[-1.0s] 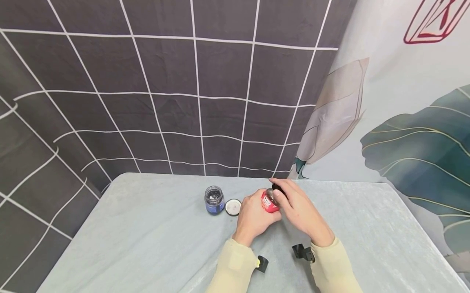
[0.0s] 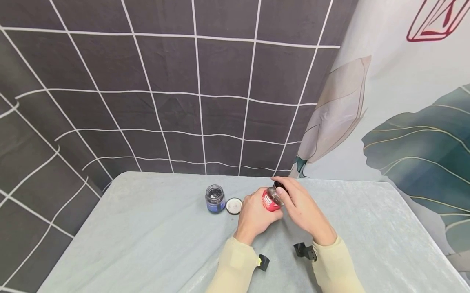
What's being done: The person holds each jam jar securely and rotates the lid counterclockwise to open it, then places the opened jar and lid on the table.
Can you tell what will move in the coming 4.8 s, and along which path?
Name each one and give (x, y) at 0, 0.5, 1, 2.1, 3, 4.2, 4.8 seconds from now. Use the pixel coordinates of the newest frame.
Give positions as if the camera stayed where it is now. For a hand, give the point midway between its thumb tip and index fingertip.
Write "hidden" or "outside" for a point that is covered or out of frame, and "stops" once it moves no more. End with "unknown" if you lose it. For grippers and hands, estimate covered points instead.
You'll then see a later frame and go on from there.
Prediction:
black jar lid with white lining: (280, 187) (280, 186) (281, 186) (283, 185) (286, 184) (289, 182) (291, 181)

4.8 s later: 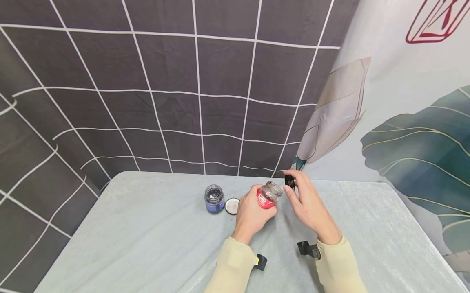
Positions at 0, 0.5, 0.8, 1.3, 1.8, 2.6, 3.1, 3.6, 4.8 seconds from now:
black jar lid with white lining: (290, 181) (291, 181) (291, 181) (292, 182) (291, 183) (292, 184) (290, 185) (289, 187) (287, 192)
right hand: (289, 180) (290, 179) (290, 180) (290, 181) (290, 181) (292, 183) (291, 184) (291, 185) (289, 191)

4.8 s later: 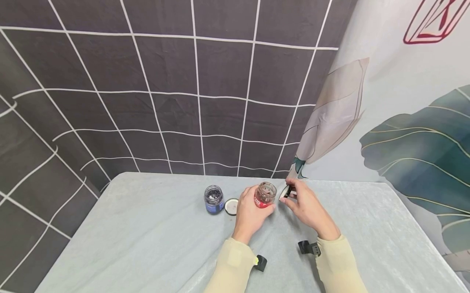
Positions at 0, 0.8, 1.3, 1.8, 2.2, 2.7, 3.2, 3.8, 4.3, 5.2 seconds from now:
black jar lid with white lining: (286, 192) (286, 195) (285, 197) (285, 198) (285, 200) (284, 201) (285, 204) (285, 204) (284, 206) (282, 207)
right hand: (288, 191) (288, 193) (288, 195) (288, 197) (287, 198) (287, 200) (290, 203) (289, 204) stops

